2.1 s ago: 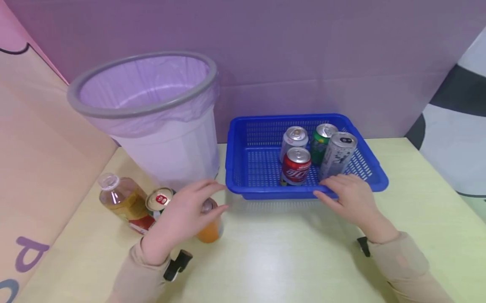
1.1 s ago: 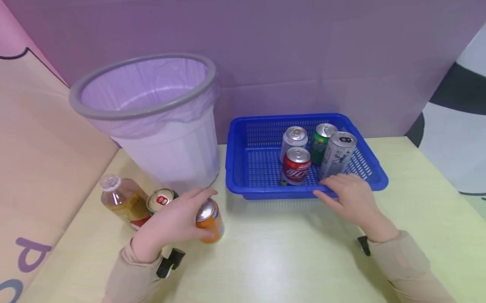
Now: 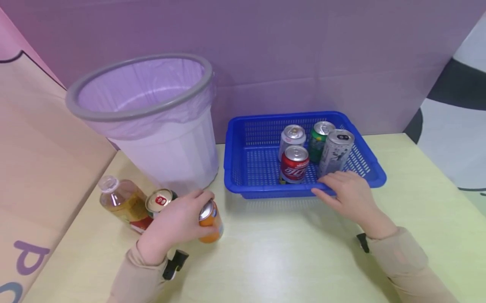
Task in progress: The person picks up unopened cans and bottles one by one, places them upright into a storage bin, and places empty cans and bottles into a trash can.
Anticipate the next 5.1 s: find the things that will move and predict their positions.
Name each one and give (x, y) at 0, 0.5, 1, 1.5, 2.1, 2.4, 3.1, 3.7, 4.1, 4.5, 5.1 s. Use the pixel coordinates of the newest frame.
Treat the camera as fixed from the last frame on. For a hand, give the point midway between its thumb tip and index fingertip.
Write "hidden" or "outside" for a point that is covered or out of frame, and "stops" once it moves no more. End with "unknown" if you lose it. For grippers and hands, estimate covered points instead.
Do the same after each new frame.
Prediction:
orange soda can: (209, 222) (209, 222) (210, 222) (211, 222) (216, 212) (217, 210) (224, 209) (242, 198) (243, 181) (247, 171) (253, 171)
left hand: (217, 215) (216, 213) (216, 214) (217, 215) (221, 208) (221, 206) (227, 204) (235, 191) (237, 178) (243, 170) (252, 168)

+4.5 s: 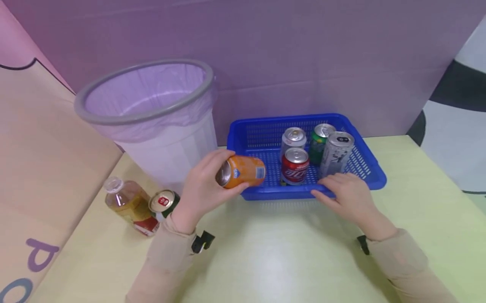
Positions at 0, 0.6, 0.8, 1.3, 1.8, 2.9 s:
orange soda can: (241, 172) (249, 172) (252, 173) (251, 167) (251, 154) hidden
left hand: (242, 171) (252, 169) (254, 170) (256, 162) (260, 147) unknown

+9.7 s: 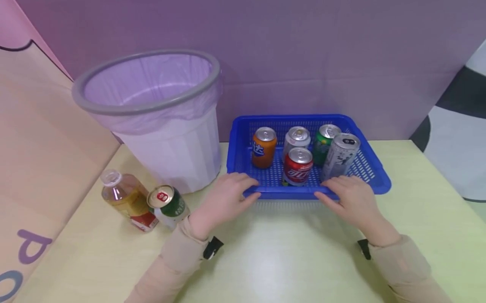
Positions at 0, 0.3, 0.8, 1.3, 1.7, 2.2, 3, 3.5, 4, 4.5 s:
green and white can with gold top: (169, 208) (169, 208) (169, 208) (169, 208) (172, 211) (175, 210) (179, 208) (186, 205) (192, 205) (201, 201)
left hand: (260, 190) (249, 190) (220, 187) (188, 184) (185, 188) (186, 199) (184, 203) (190, 199) (194, 198) (200, 196)

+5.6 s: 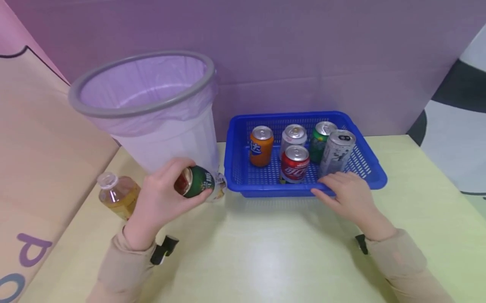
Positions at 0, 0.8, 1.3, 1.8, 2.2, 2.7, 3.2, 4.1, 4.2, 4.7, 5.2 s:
green and white can with gold top: (201, 183) (220, 170) (234, 165) (247, 167) (252, 168) (258, 167) (259, 166) (261, 167) stops
left hand: (204, 179) (222, 167) (236, 162) (250, 164) (260, 167) (267, 166) (268, 164) (270, 164) (270, 164) (272, 162) (273, 160)

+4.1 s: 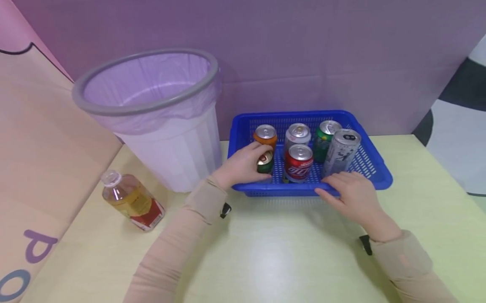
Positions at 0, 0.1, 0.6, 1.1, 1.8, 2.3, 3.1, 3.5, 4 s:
left hand: (274, 164) (273, 164) (275, 161) (277, 160) (269, 154) (257, 162) (255, 185) (254, 187) (245, 189)

